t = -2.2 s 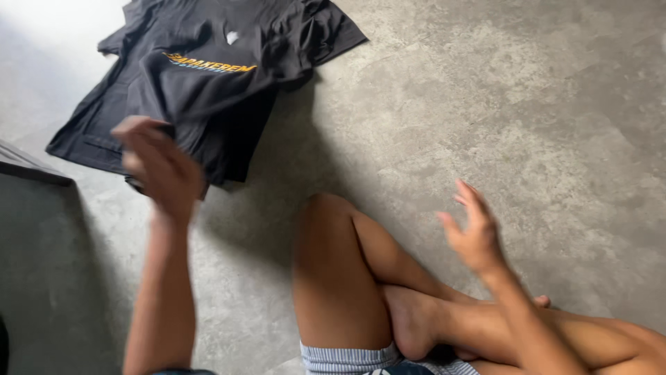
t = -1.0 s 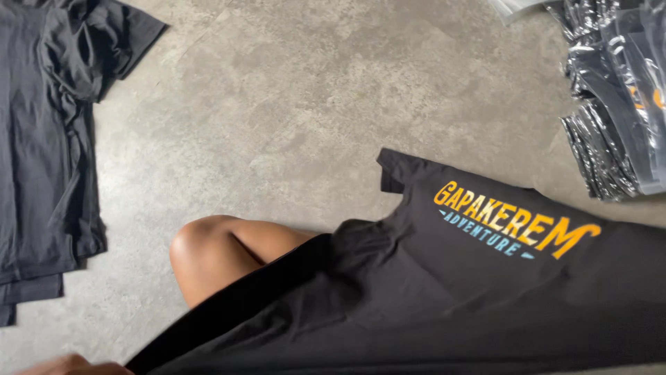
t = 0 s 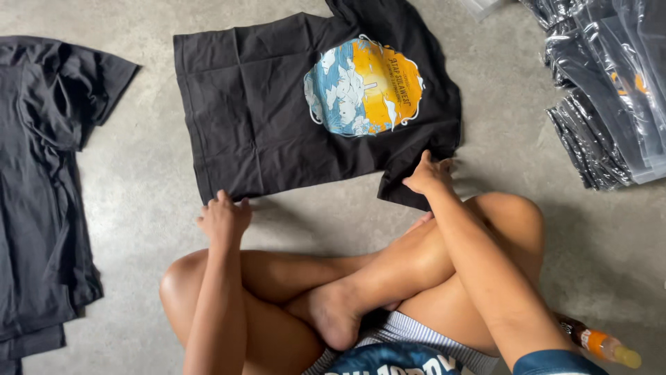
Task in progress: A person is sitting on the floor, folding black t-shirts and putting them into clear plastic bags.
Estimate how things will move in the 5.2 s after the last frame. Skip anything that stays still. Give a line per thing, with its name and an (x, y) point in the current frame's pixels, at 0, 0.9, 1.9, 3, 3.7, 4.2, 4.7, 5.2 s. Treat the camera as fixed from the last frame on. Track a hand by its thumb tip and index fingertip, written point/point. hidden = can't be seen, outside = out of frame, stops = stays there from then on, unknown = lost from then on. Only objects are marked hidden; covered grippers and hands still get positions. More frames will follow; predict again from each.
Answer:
black printed t-shirt: (317, 107) (314, 112) (302, 107) (318, 134) (319, 136) (316, 142) (322, 158) (321, 156)
left hand: (246, 204)/(225, 201) (207, 223)/(192, 218) (185, 182)/(178, 189) (200, 228)/(184, 230) (248, 193)/(218, 184) (241, 187)/(195, 177) (176, 135)/(178, 97) (164, 136)/(174, 130)
right hand: (402, 179)/(428, 151) (440, 183)/(457, 166) (443, 90)/(456, 77) (474, 131)/(488, 125) (386, 160)/(403, 133) (409, 138)/(418, 122) (368, 47)/(361, 35) (407, 41)/(416, 32)

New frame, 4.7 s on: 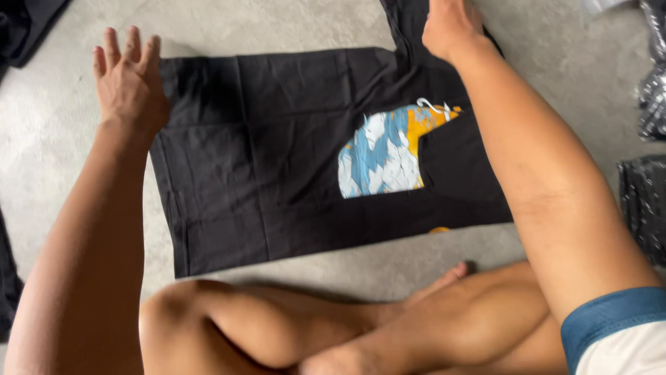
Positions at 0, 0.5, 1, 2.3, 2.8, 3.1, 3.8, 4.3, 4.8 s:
black printed t-shirt: (338, 151) (340, 152) (336, 160) (336, 165) (337, 169) (340, 166) stops
left hand: (148, 101)/(154, 41) (129, 106)/(146, 98) (166, 176)/(172, 168) (150, 190)/(155, 178) (214, 174)/(197, 146) (207, 159)/(172, 132) (239, 133)/(190, 100) (264, 159)/(248, 132) (432, 189)/(432, 185)
right hand: (438, 21)/(433, 0) (495, 28)/(514, 19) (488, 183)/(481, 175) (485, 187)/(494, 173) (455, 150)/(471, 126) (481, 113)/(497, 94) (407, 113)/(403, 87) (498, 106)/(520, 84) (477, 170)/(487, 152)

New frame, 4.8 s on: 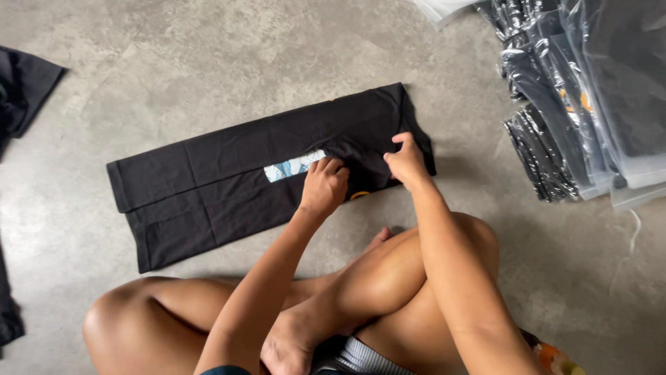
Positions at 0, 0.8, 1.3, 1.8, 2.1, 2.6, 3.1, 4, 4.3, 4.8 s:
black printed t-shirt: (279, 175) (277, 174) (277, 170) (278, 171) (278, 171) (278, 171) (264, 185) (269, 154) (280, 145) (274, 150)
left hand: (346, 177)/(346, 174) (329, 128)/(324, 115) (325, 128)/(316, 114) (347, 149)/(342, 127) (316, 152)/(300, 126) (151, 186)/(135, 164) (149, 200)/(128, 178) (155, 212)/(143, 204) (172, 207)/(162, 198) (147, 214)/(139, 201)
right hand: (386, 158)/(393, 143) (375, 105)/(380, 105) (371, 102)/(372, 94) (346, 119)/(359, 100) (346, 124)/(359, 101) (346, 132)/(358, 106) (270, 257)/(252, 229) (334, 140)/(342, 116) (276, 219)/(255, 205) (219, 275)/(227, 281)

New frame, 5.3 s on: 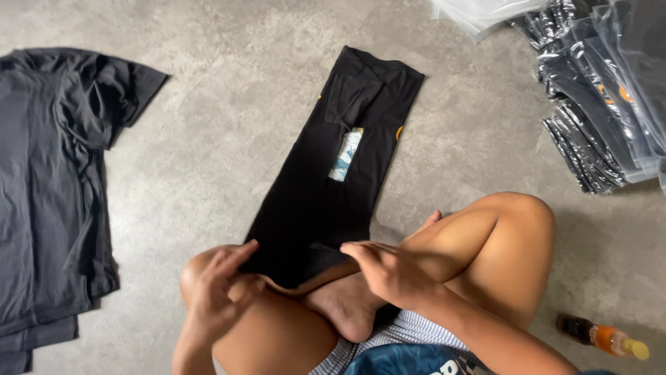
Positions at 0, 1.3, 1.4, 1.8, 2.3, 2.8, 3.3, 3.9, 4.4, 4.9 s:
black printed t-shirt: (335, 172) (356, 147) (356, 142) (357, 143) (356, 145) (351, 173) (353, 164) (353, 159) stops
left hand: (258, 277)/(255, 242) (316, 135)/(306, 136) (317, 155)/(305, 159) (313, 194)/(301, 198) (311, 201)/(304, 208) (312, 199)/(295, 202) (300, 117)/(297, 121) (303, 113)/(301, 114) (302, 106)/(296, 101) (347, 187)/(338, 152)
right hand: (366, 257)/(346, 248) (402, 118)/(408, 120) (400, 117)/(407, 118) (397, 135)/(405, 131) (394, 166)/(406, 166) (391, 139)/(399, 140) (392, 115)/(395, 112) (393, 113)/(390, 109) (389, 108)/(388, 100) (370, 138)/(387, 111)

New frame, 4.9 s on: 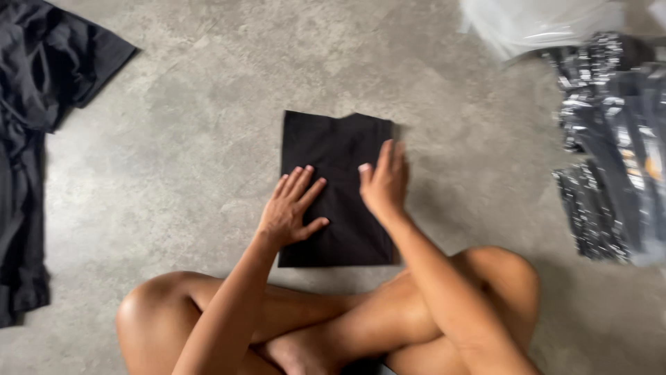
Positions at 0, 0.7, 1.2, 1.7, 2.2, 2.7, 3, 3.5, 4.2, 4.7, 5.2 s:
black printed t-shirt: (337, 190) (295, 172) (295, 175) (333, 194) (339, 209) (342, 203) stops
left hand: (327, 220)/(323, 178) (337, 264)/(333, 231) (353, 267)/(351, 245) (364, 290)/(356, 255) (325, 223)/(305, 200) (322, 175)/(305, 146) (308, 185)/(295, 155) (325, 233)/(311, 202) (283, 227)/(257, 221) (279, 227)/(252, 229) (276, 227)/(271, 231)
right hand: (362, 166)/(386, 139) (352, 191)/(359, 168) (336, 197)/(343, 169) (370, 193)/(380, 167) (364, 187)/(377, 164) (349, 174)/(354, 149) (401, 161)/(412, 141) (329, 213)/(333, 184) (301, 243)/(286, 220) (282, 255)/(278, 228) (276, 263)/(282, 234)

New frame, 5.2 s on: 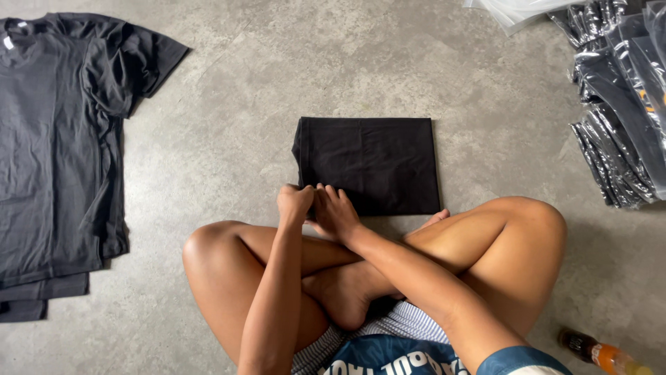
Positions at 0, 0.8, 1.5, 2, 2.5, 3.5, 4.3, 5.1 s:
black printed t-shirt: (367, 167) (377, 168) (362, 145) (344, 134) (346, 136) (345, 147) stops
clear plastic bag: hidden hidden hidden hidden hidden outside outside (310, 156)
left hand: (309, 191)/(305, 196) (303, 168)/(307, 153) (275, 79)/(273, 60) (300, 185)/(288, 190) (308, 199)/(292, 197) (396, 170)/(382, 138) (398, 172)/(384, 137) (296, 174)/(293, 150)
right hand: (310, 219)/(314, 192) (363, 182)/(348, 168) (419, 69)/(417, 58) (384, 167)/(399, 171) (398, 180)/(409, 164) (493, 26)/(506, 10) (454, 75)/(461, 58) (345, 212)/(348, 212)

